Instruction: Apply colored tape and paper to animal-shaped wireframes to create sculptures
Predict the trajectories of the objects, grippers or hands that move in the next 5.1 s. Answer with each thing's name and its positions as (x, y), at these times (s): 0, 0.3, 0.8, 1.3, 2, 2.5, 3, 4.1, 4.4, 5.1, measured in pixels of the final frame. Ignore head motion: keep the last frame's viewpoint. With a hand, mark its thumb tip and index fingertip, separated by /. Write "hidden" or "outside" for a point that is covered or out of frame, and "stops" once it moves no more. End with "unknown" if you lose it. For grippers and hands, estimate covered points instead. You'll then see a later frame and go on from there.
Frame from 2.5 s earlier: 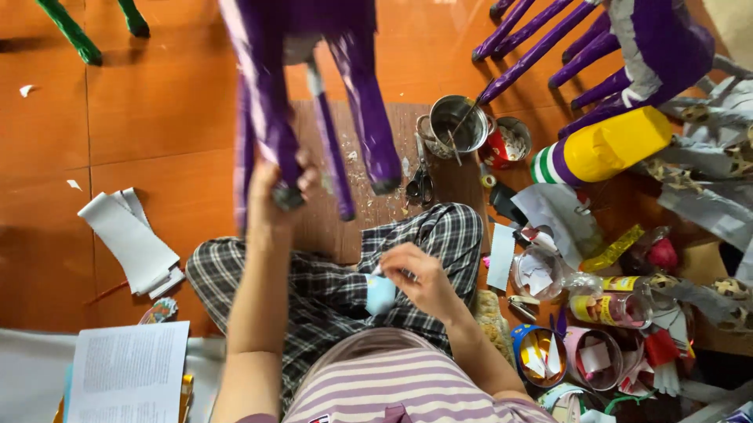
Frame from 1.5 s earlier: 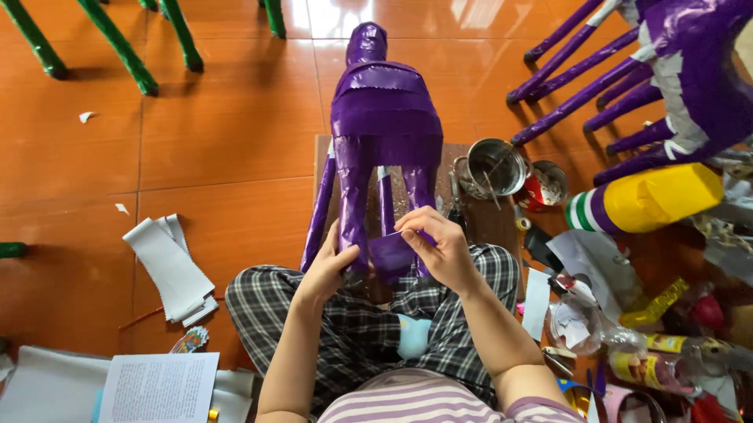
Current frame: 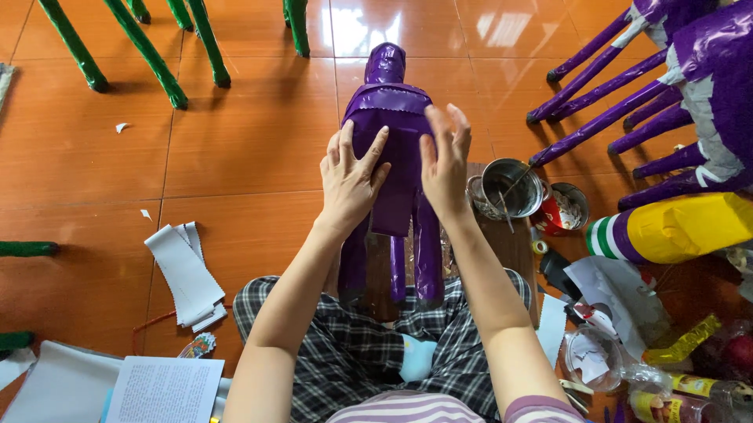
purple animal sculpture: (388, 147) (390, 147) (396, 148) (402, 150) (404, 147) (397, 146) (391, 141) (384, 140) stops
purple tape strip: (395, 182) (395, 184) (399, 193) (400, 198) (403, 174) hidden hidden hidden hidden hidden
left hand: (389, 165)/(386, 133) (391, 166)/(387, 132) (391, 187)/(351, 129) (390, 193)/(344, 134) (392, 188)/(348, 134) (389, 190)/(340, 139) (381, 181)/(335, 136) (375, 183)/(375, 177) (371, 179)/(368, 190) (379, 184)/(371, 193)
right hand: (420, 136)/(424, 113) (398, 167)/(407, 131) (399, 184)/(422, 131) (385, 253)/(395, 224) (391, 209)/(386, 192) (378, 187)/(378, 175) (378, 190)/(373, 188) (412, 187)/(425, 182) (394, 183)/(393, 181) (405, 181)/(405, 187)

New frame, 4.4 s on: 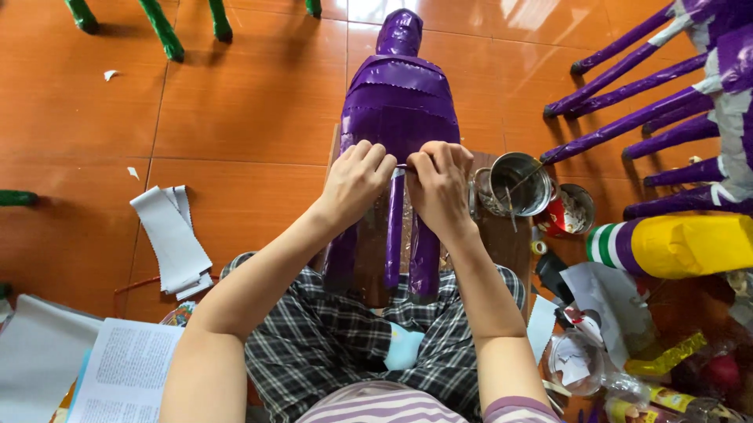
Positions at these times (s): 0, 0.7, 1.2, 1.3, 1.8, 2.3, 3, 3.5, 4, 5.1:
purple animal sculpture: (400, 120) (404, 120) (405, 117) (405, 117) (406, 113) (404, 125) (404, 170) (325, 193) (319, 193) (331, 203)
thin wooden glue stick: (511, 208) (511, 208) (511, 208) (511, 208) (511, 208) (511, 208) (511, 208) (511, 208) hidden (401, 233)
left hand: (387, 161)/(383, 172) (394, 167)/(385, 176) (365, 185)/(372, 178) (368, 180)/(375, 172) (370, 176)/(377, 165) (345, 217)/(332, 196) (336, 139)/(376, 139) (352, 258)/(338, 241) (345, 265)/(335, 249) (341, 266)/(339, 262)
right hand: (410, 167)/(410, 165) (422, 167)/(423, 173) (443, 237)/(432, 209) (440, 240)/(433, 214) (439, 231)/(432, 204) (460, 261)/(442, 221) (394, 299)/(373, 285) (365, 340)/(348, 337) (508, 213)/(513, 209) (434, 232)/(427, 230)

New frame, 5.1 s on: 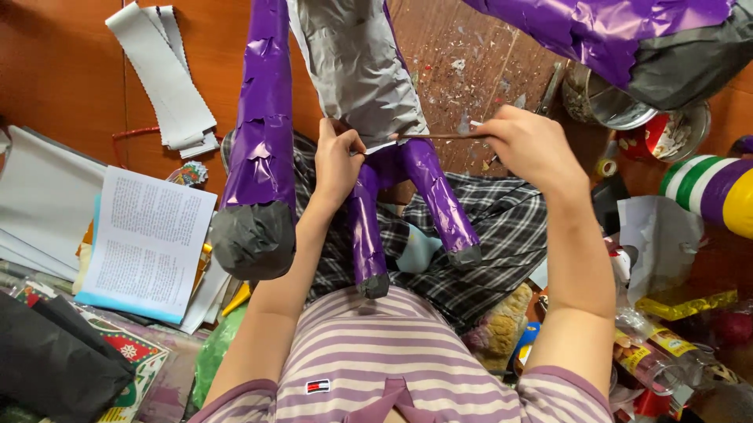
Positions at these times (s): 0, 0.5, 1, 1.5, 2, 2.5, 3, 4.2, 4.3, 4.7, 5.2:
purple animal sculpture: (359, 71) (361, 65) (359, 64) (358, 62) (370, 57) (362, 61) (364, 67) (364, 67) (365, 64) (368, 61) (367, 95)
thin wooden glue stick: (445, 136) (447, 127) (645, 112) (614, 124) stops
left hand: (361, 156)/(359, 152) (363, 152)/(360, 148) (371, 144)/(355, 143) (372, 145)/(359, 142) (382, 138)/(369, 137) (379, 140)/(328, 105) (377, 141)/(318, 94) (375, 142)/(325, 93) (375, 142)/(326, 93) (367, 137)/(329, 92) (266, 6)/outside
right hand: (488, 139)/(480, 135) (492, 122)/(490, 122) (659, 134)/(647, 121) (426, 146)/(418, 136) (397, 142)/(409, 140) (390, 143)/(418, 68) (389, 141)/(418, 60) (393, 140)/(414, 65) (394, 138)/(414, 66) (403, 133)/(421, 64) outside

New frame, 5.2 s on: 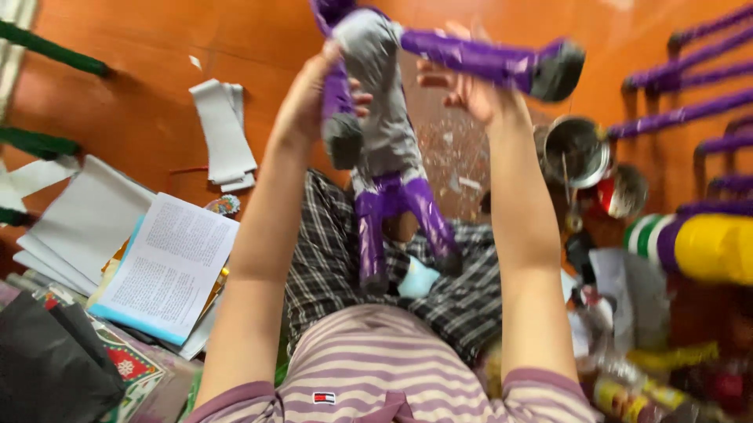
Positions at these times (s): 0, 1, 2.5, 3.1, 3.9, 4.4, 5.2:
purple animal sculpture: (382, 112) outside outside outside outside outside outside
left hand: (332, 46)/(348, 59) (403, 116)/(399, 84) (381, 215)/(380, 175) (401, 219)/(384, 172) (400, 218)/(386, 172) (395, 219)/(379, 173) (392, 227)/(379, 179)
right hand: (474, 24)/(424, 37) (463, 128)/(481, 105) (475, 125)/(491, 93) (475, 117)/(485, 97) (532, 34)/(548, 31) outside outside

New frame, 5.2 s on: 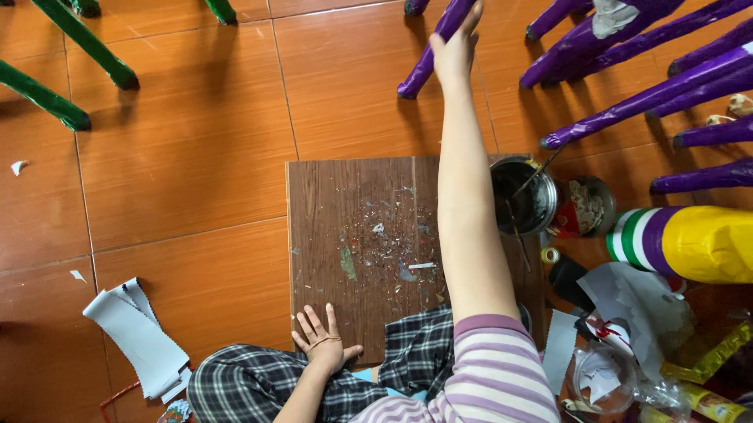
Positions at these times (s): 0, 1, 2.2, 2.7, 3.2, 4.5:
purple animal sculpture: (445, 35) (402, 75) (402, 75) (402, 75) (402, 75) hidden
green animal sculpture: outside outside outside outside outside (351, 190)
left hand: (364, 351)/(329, 305) (307, 353)/(291, 337) outside unknown
right hand: (436, 34)/(482, 6) (357, 332)/(367, 332) (302, 307)/(279, 292) (304, 287)/(280, 264) (293, 288)/(276, 263) (365, 287)/(374, 266)

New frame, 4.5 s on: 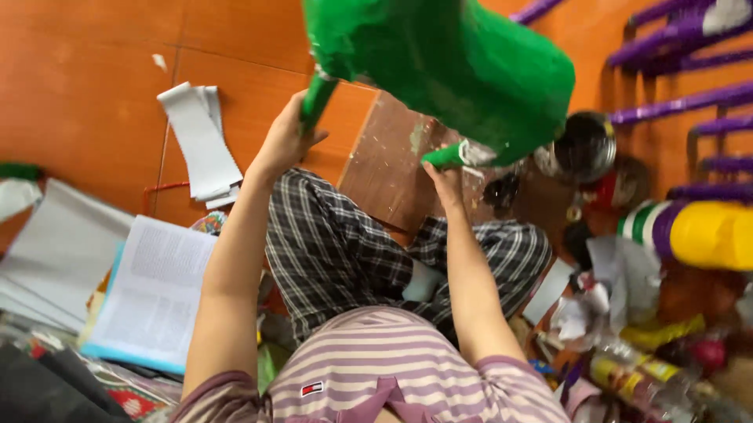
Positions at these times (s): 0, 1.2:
green animal sculpture: (453, 65) (476, 39)
left hand: (327, 132)/(317, 93) (319, 106)/(302, 78)

